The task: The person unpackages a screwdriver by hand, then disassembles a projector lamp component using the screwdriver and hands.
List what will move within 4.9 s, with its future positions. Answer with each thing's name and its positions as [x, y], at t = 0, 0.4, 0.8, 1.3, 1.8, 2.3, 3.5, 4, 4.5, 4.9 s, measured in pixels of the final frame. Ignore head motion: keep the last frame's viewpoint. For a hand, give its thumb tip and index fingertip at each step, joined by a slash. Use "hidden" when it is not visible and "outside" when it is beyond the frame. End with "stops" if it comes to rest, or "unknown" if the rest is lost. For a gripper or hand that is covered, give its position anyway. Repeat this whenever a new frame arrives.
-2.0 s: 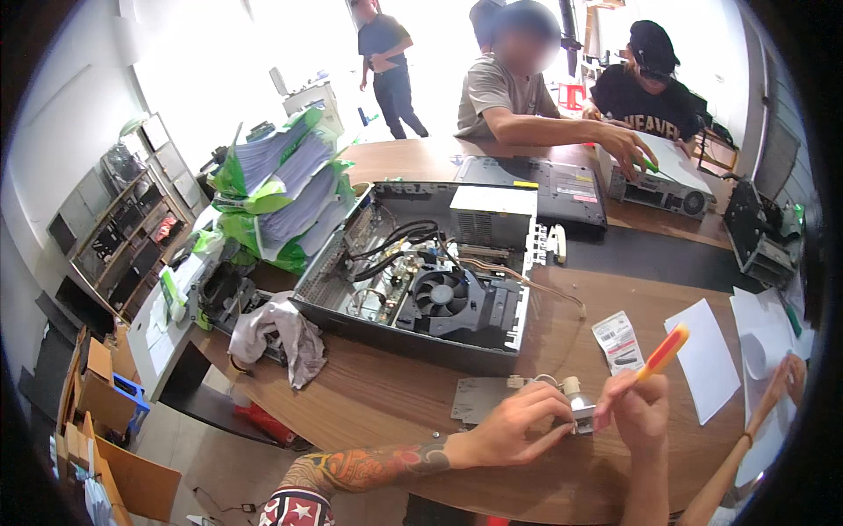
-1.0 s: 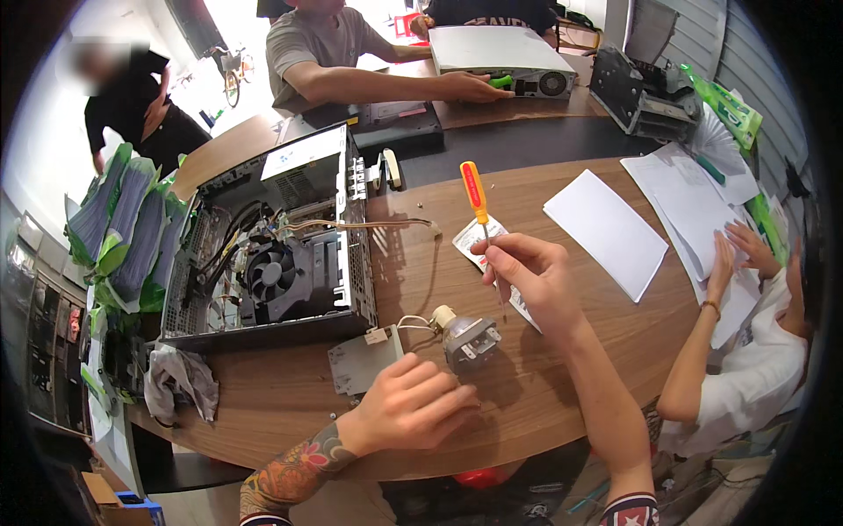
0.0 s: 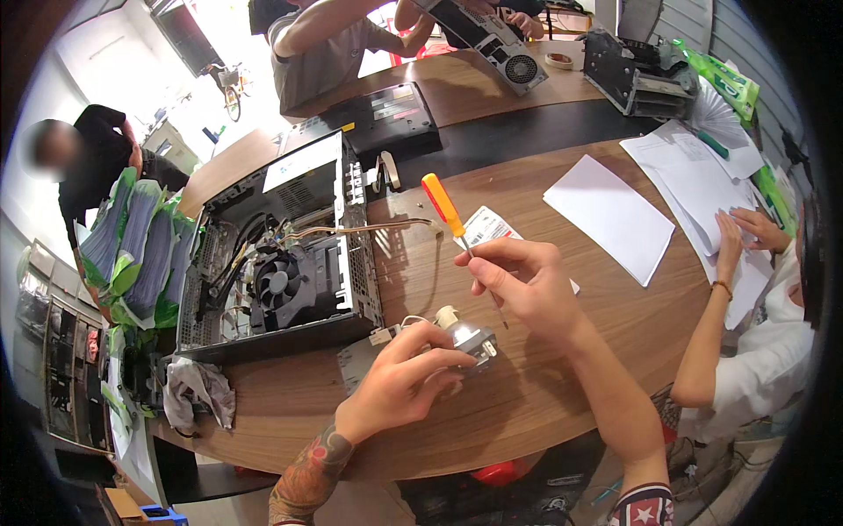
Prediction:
yellow and red screwdriver: [457, 231] [475, 227] [478, 221] [492, 217] [463, 230] [457, 236] [453, 238] [456, 238] [455, 241] [418, 273]
projector lamp with wired metal plate: [469, 343] [482, 340] [483, 339] [484, 345] [471, 347] [471, 347] [445, 319] [453, 326] [450, 327] [443, 329]
small metal retaining clip: hidden hidden hidden [429, 368] [456, 396] [451, 409] stops
left hand: [454, 380]/[468, 361] [478, 376]/[483, 359] [479, 366]/[474, 351] [462, 387]/[460, 371] [441, 421]/[445, 411] [466, 393]/[439, 367] [437, 360]/[438, 332] [433, 366]/[447, 344] [452, 373]/[443, 356] [445, 370]/[437, 357]
right hand: [471, 267]/[459, 261] [494, 265]/[482, 268] [497, 258]/[489, 256] [507, 261]/[497, 261] [481, 265]/[464, 259] [475, 270]/[458, 263] [474, 276]/[454, 266] [473, 278]/[453, 265] [469, 282]/[450, 271] [443, 310]/[429, 297]

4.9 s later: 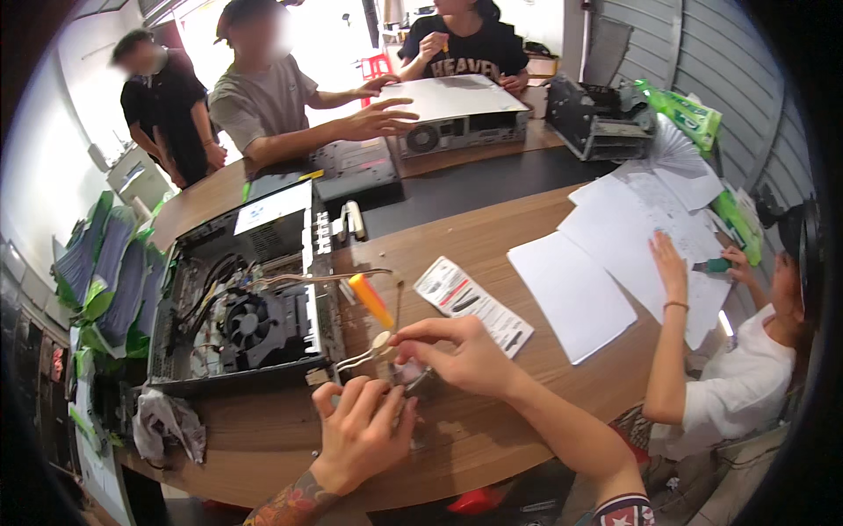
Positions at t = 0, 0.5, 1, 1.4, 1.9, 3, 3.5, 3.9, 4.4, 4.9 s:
yellow and red screwdriver: [382, 316] [382, 325] [393, 314] [413, 296] [419, 302] [418, 310] stops
projector lamp with wired metal plate: [406, 367] [406, 366] [407, 368] [393, 383] [395, 385] [395, 370] stops
left hand: [409, 404]/[401, 393] [388, 383]/[370, 344] [367, 372]/[364, 361] [364, 376]/[365, 368] [391, 400]/[389, 354] [404, 392]/[373, 350] [402, 392]/[373, 348] stops
right hand: [406, 349]/[392, 337] [410, 354]/[399, 341] [413, 347]/[403, 338] [423, 335]/[412, 325] [420, 344]/[412, 332] [419, 347]/[411, 338] [416, 353]/[409, 342] stops

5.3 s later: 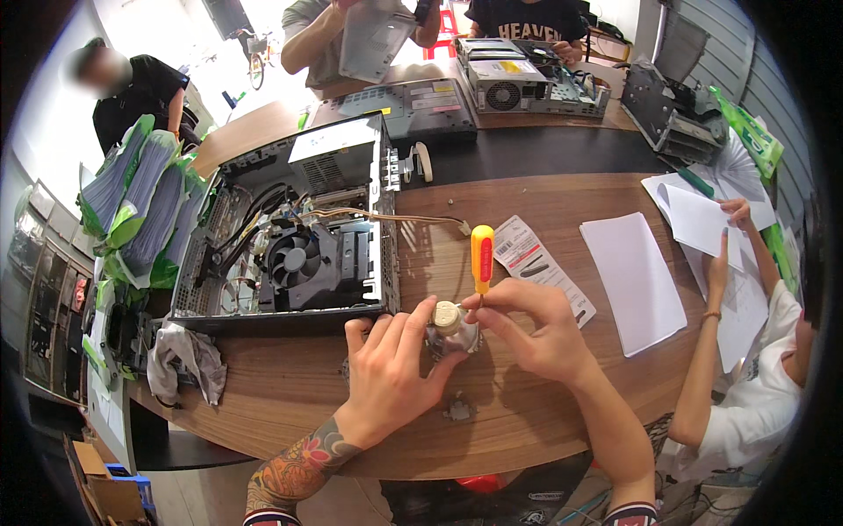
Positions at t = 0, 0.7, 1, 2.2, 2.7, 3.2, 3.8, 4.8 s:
yellow and red screwdriver: [482, 275] [487, 272] [484, 274] [499, 271] [521, 286] [503, 310] [511, 321] [516, 295]
projector lamp with wired metal plate: [453, 329] [453, 329] [453, 329] [453, 329] [457, 331] [467, 340] stops
left hand: [453, 354]/[435, 299] [452, 355]/[433, 300] [451, 356]/[433, 300] [452, 354]/[434, 302] [456, 357]/[440, 300] [458, 363]/[461, 306] [459, 364]/[456, 298] [458, 364]/[449, 300]
right hand: [479, 318]/[470, 303] [480, 316]/[472, 299] [480, 318]/[471, 300] [487, 313]/[494, 264] [498, 307]/[487, 263] [476, 331]/[466, 321] [477, 344]/[474, 326] [497, 314]/[488, 303]

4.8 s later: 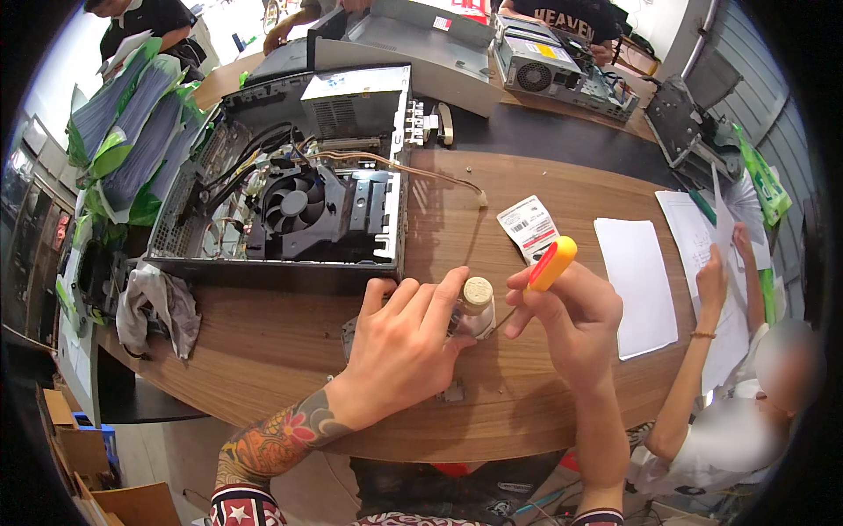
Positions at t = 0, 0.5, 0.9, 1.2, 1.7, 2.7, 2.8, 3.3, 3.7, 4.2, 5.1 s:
yellow and red screwdriver: [543, 276] [545, 272] [563, 295] [539, 283] [541, 299] [578, 260] [561, 284] [570, 279] [542, 278] [510, 280] [535, 297]
left hand: [458, 340]/[464, 271] [466, 338]/[473, 268] [474, 328]/[464, 262] [479, 327]/[468, 260] [474, 329]/[463, 261] [470, 334]/[468, 260] [466, 334]/[467, 259] stops
right hand: [520, 293]/[511, 280] [515, 292]/[518, 262] [554, 305]/[543, 292] [524, 314]/[520, 304] [607, 253]/[545, 272] [640, 208]/[590, 236] [639, 239]/[586, 242] [532, 283]/[571, 255] [543, 282]/[511, 256] [484, 305]/[495, 255] [504, 319]/[507, 307]

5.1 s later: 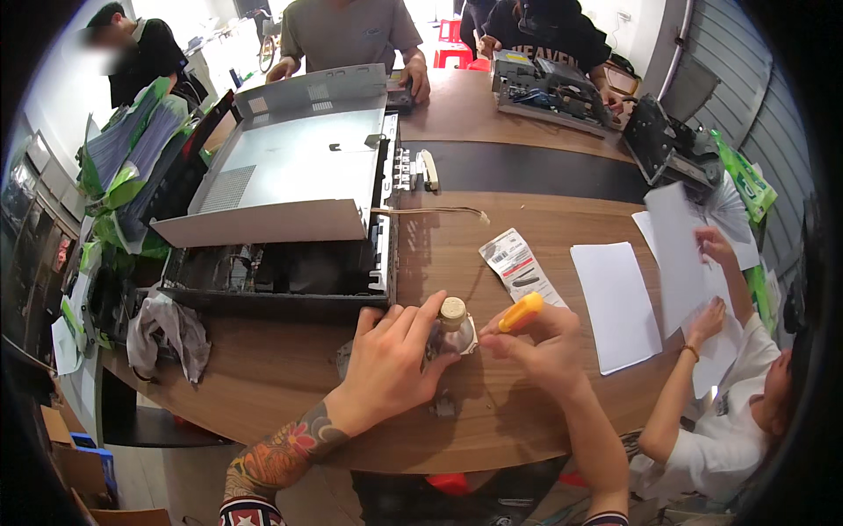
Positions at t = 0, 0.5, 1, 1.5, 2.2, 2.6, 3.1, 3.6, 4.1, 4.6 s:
yellow and red screwdriver: [512, 318] [517, 313] [508, 305] [509, 303] [509, 303] [513, 295] [518, 291] [512, 295] [513, 309] [508, 297]
right hand: [485, 339]/[488, 329] [490, 331]/[488, 316] [484, 343]/[480, 324] [490, 338]/[486, 321] [484, 335]/[489, 325] [491, 332]/[482, 315] [496, 326]/[487, 314] [491, 332]/[483, 316] [484, 342]/[480, 319] [489, 334]/[486, 311]

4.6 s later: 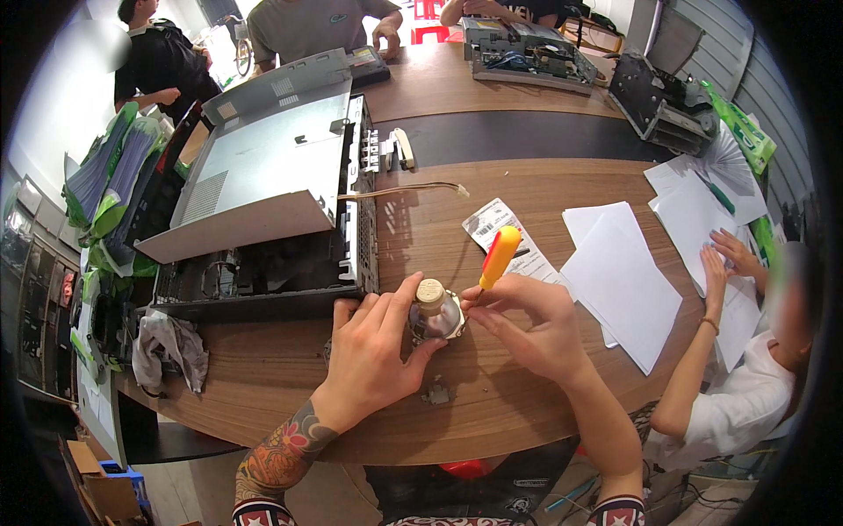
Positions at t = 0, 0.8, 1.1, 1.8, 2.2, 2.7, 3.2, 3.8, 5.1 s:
yellow and red screwdriver: [491, 274] [507, 263] [495, 270] [494, 276] [498, 276] [494, 265] [503, 257] [467, 289] [465, 293]
projector lamp with wired metal plate: [436, 313] [434, 315] [436, 314] [439, 313] [440, 312] [442, 313] [441, 313] [427, 307] [427, 259]
left hand: [434, 342]/[418, 271] [433, 345]/[418, 272] [433, 343]/[417, 271] [435, 346]/[418, 272] [436, 345]/[419, 271] [436, 345]/[421, 273] [437, 345]/[420, 272] [439, 390]/[464, 371] [449, 404]/[478, 387]
right hand: [476, 316]/[469, 291] [484, 309]/[476, 285] [475, 316]/[466, 295] [477, 316]/[465, 297] [465, 320]/[469, 301] [477, 315]/[462, 293] [482, 314]/[468, 291] [481, 346]/[475, 333] [475, 346]/[474, 336]

